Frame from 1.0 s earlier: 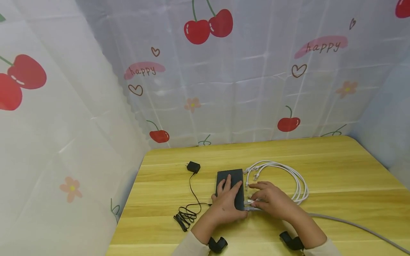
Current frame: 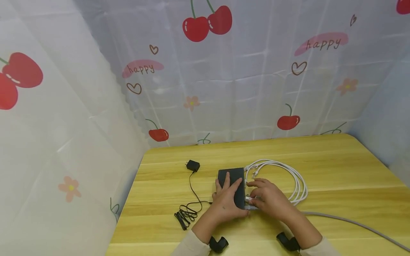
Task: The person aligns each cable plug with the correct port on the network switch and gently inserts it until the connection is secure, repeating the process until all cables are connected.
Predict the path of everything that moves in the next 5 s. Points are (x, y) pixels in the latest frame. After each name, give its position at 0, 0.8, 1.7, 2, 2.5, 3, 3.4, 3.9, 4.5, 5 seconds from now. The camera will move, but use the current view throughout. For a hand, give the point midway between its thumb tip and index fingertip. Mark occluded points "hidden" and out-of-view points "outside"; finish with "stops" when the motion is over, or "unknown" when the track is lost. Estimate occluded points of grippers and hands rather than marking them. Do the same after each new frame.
black network switch: (231, 188) (231, 190) (228, 193) (228, 197) (228, 199) (228, 199) (228, 199) (227, 198) (232, 193) (233, 194)
left hand: (248, 193) (248, 194) (249, 208) (250, 213) (248, 199) (246, 198) (250, 201) (249, 205) (251, 200) (250, 198)
right hand: (251, 202) (249, 204) (255, 203) (257, 207) (255, 201) (251, 198) (252, 195) stops

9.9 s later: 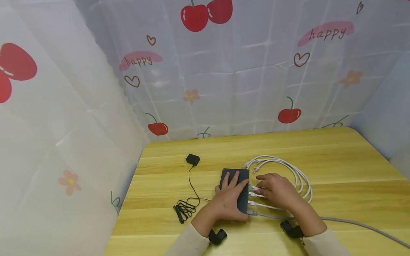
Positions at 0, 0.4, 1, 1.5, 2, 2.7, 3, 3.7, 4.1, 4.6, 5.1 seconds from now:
black network switch: (234, 191) (235, 191) (235, 192) (234, 192) (234, 193) (232, 194) (230, 193) (228, 195) (230, 199) stops

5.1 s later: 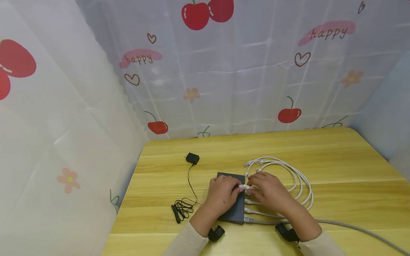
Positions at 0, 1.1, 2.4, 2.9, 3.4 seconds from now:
left hand: (245, 187) (247, 191) (251, 197) (249, 193) (246, 192)
right hand: (250, 189) (256, 186) (253, 186) (254, 182) (260, 180)

